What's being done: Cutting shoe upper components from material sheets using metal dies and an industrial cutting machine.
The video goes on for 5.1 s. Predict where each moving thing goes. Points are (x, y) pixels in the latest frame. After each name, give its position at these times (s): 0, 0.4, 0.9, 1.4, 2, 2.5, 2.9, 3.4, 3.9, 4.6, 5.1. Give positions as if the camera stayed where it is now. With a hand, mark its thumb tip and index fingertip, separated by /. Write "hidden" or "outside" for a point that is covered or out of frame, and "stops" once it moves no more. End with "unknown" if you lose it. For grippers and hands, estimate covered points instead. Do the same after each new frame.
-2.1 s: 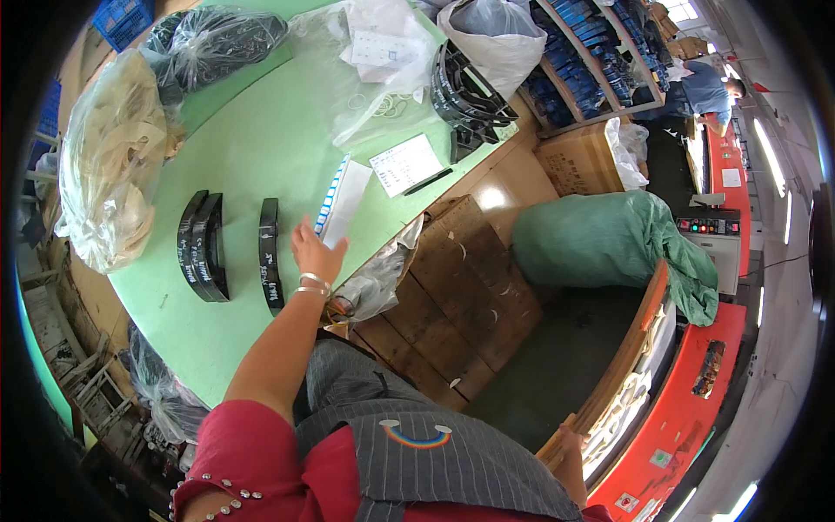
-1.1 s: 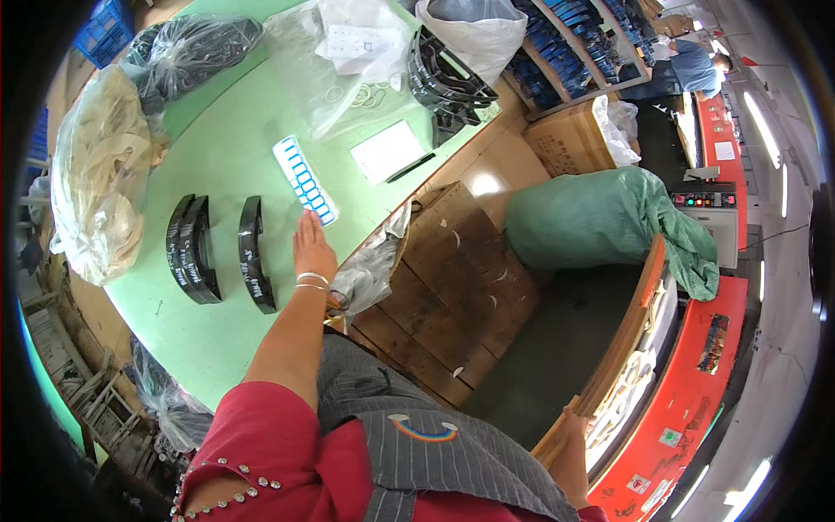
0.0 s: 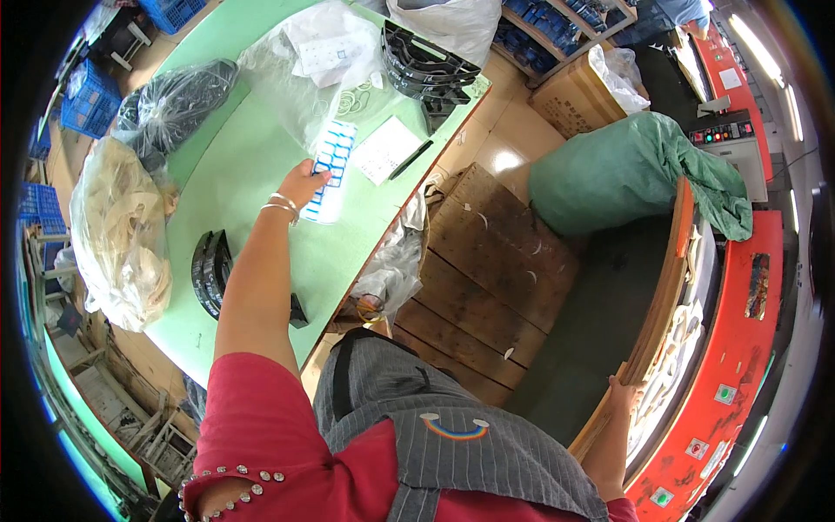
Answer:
blue and white label sheet: (330, 172) (335, 189) (328, 212) (319, 200) (324, 208) hidden hidden hidden hidden hidden hidden
black curved metal cutting die: (295, 311) (295, 311) (295, 311) (295, 311) (301, 283) (534, 467) (596, 510) (622, 467) (623, 478) stops
left hand: (324, 175)/(323, 169) (329, 186)/(336, 183) (319, 209)/(316, 202) (310, 189)/(303, 173) (313, 278)/(305, 283) (509, 463)/(522, 451) (574, 505)/(590, 512) (616, 449)/(618, 448) (624, 435)/(629, 434) (627, 454)/(630, 450) (627, 435)/(631, 436)
right hand: (611, 380)/(649, 383) (613, 380)/(651, 383) (614, 381)/(651, 386) (620, 372)/(654, 379) (609, 386)/(643, 381) (540, 485)/(585, 465) (564, 513)/(578, 509) (602, 472)/(613, 469) outside outside outside

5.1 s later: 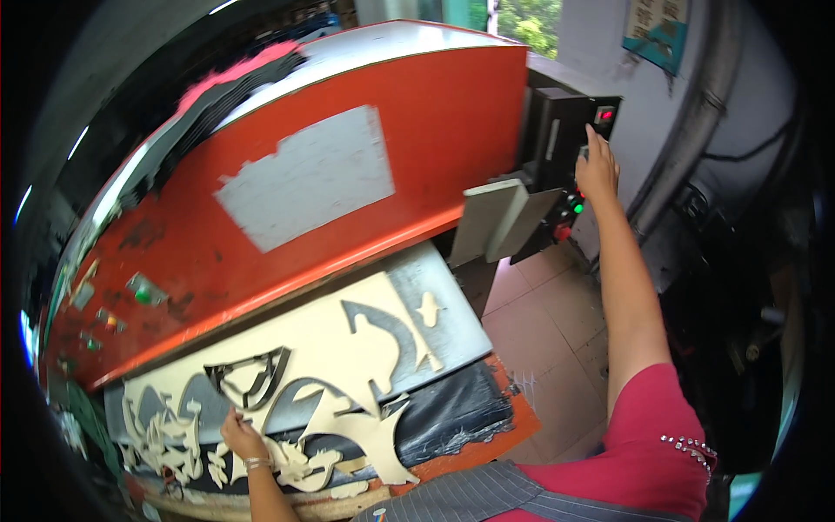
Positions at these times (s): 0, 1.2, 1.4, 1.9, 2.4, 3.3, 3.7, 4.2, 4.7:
black curved metal cutting die: (252, 376) (252, 376) (252, 376) (252, 376) (249, 395) (248, 394) hidden hidden hidden
sliding press tray with grey cutting board: (307, 418) (307, 418) (307, 418) (307, 418) (307, 418) (307, 418) (307, 418) (307, 418) (286, 435)
left hand: (238, 423)/(232, 408) (240, 424)/(238, 417) (242, 437)/(240, 429) (258, 429)/(254, 424) (249, 429)/(248, 424) (248, 426)/(248, 420) (128, 419)/(134, 415) (188, 485)/(192, 486) (247, 520)/(248, 520)
right hand: (581, 158)/(588, 127) (591, 135)/(596, 113) (593, 134)/(592, 114) (466, 259)/(471, 225) (287, 417)/(285, 393) (289, 415)/(291, 397) (214, 433)/(210, 409) (234, 504)/(245, 493) outside/(283, 518)

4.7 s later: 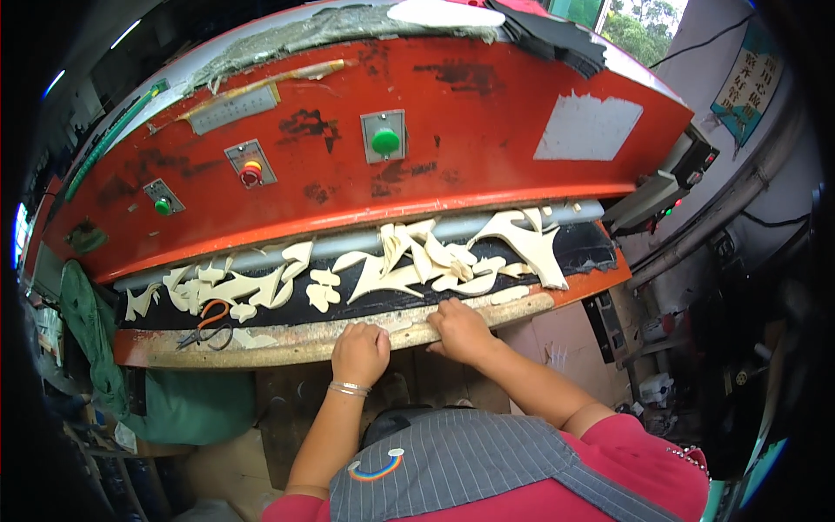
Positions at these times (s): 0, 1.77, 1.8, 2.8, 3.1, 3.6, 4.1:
black curved metal cutting die: hidden (469, 262) (468, 263) (486, 174) (464, 184) stops
cream material sheet with cutouts: (385, 261) (385, 261) (385, 261) (403, 192) (398, 242) stops
sliding press tray with grey cutting board: (359, 294) (409, 243) stops
left hand: (383, 332)/(378, 336) (480, 309)/(473, 298) (478, 312)/(471, 301) (284, 292)/(258, 293) (364, 232)/(355, 222) (409, 212)/(404, 206) (399, 209)/(398, 205)
right hand: (434, 347)/(437, 323) (478, 302)/(479, 240) (475, 302)/(479, 242) (505, 171)/(500, 175) (483, 195)/(492, 182) (492, 205)/(502, 191) (492, 204)/(505, 189)

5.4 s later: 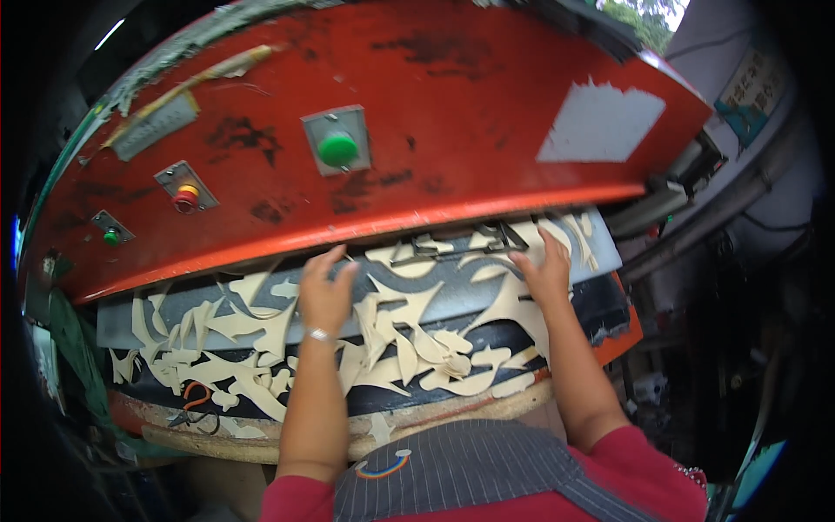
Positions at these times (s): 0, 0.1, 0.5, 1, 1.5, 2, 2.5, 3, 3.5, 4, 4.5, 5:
black curved metal cutting die: (457, 247) (457, 247) (457, 247) (457, 247) (457, 247) (436, 223) (602, 322) (634, 351) (489, 326) (486, 346) (508, 375) (558, 254)
cream material sheet with cutouts: (385, 300) (385, 300) (385, 300) (385, 300) (385, 300) (385, 300) (388, 226) (393, 228) (374, 231) stops
sliding press tray with grey cutting board: (365, 339) (365, 339) (365, 339) (377, 349) (371, 310) stops
left hand: (341, 265)/(330, 252) (248, 256)/(242, 247) (91, 276)/(105, 280) (394, 445)/(388, 439) (390, 437)/(383, 435) (371, 233)/(368, 215) (382, 243)/(373, 226) (528, 342)/(510, 298) (398, 333)/(484, 318) (521, 415)/(506, 378) (510, 417)/(509, 406) (261, 376)/(252, 375)
right hand: (507, 257)/(534, 229) (479, 267)/(505, 232) (317, 220)/(346, 198) (430, 453)/(425, 426) (445, 439)/(435, 419) (457, 245)/(422, 199) (584, 335)/(621, 291) (632, 351)/(646, 345) (531, 394)/(510, 419) (509, 418)/(486, 327) (504, 426)/(489, 360) (551, 275)/(566, 251)

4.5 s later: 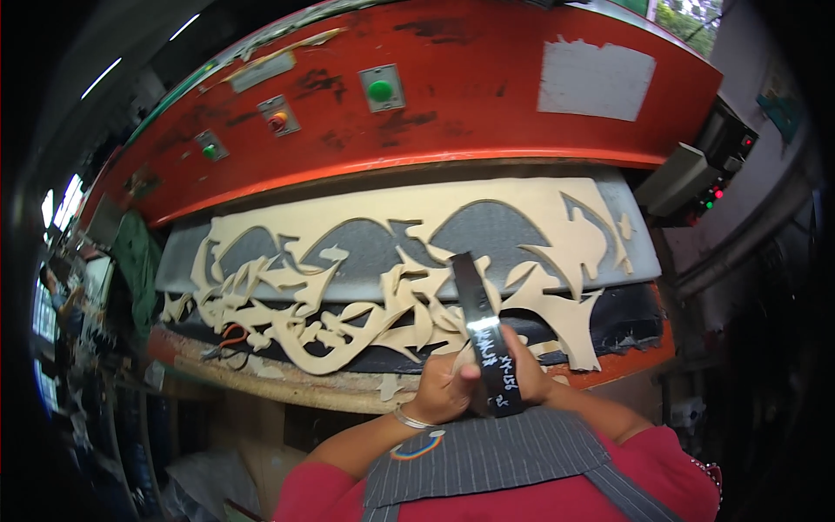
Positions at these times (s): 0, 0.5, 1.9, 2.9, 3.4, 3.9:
black curved metal cutting die: (485, 337) (569, 249) (570, 188) (578, 189) stops
cream material sheet with cutouts: (411, 215) (413, 208) (459, 173) stops
left hand: (470, 366)/(483, 368) (294, 309)/(287, 310) (535, 211)/(534, 179) (536, 206)/(534, 177) (533, 202)/(533, 175) (534, 199)/(531, 173)
right hand: (477, 387)/(480, 327) (558, 267)/(581, 250) (580, 243)/(588, 218) (601, 235)/(600, 219) (596, 236)/(599, 217) (590, 237)/(599, 216)

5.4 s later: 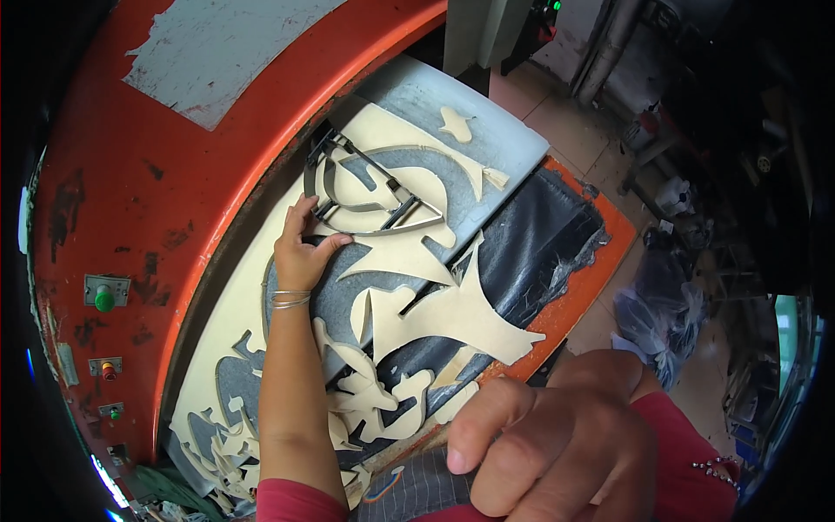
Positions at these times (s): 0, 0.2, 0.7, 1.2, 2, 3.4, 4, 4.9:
black curved metal cutting die: (365, 191) (376, 186) (369, 192) (367, 187) (382, 249) hidden (355, 220) (346, 214)
cream material sheet with cutouts: (248, 294) (248, 294) (248, 294) (248, 294) (248, 294) (248, 294) (248, 294) (254, 315)
sliding press tray with grey cutting board: (359, 326) (359, 326) (359, 326) (359, 326) (359, 326) (346, 383) (340, 359) (340, 359)
left hand: (352, 241)/(315, 200) (358, 238)/(323, 200) (353, 241)/(318, 207) (349, 236)/(316, 205) (278, 375)/(253, 350) (426, 486)/(408, 479) (360, 336)/(336, 313) (398, 269)/(352, 238)
right hand: outside outside (426, 240)/(428, 195) (422, 237)/(426, 197) (443, 286)/(461, 233) (434, 467)/(421, 462) (364, 269)/(376, 232) (408, 260)/(402, 231)

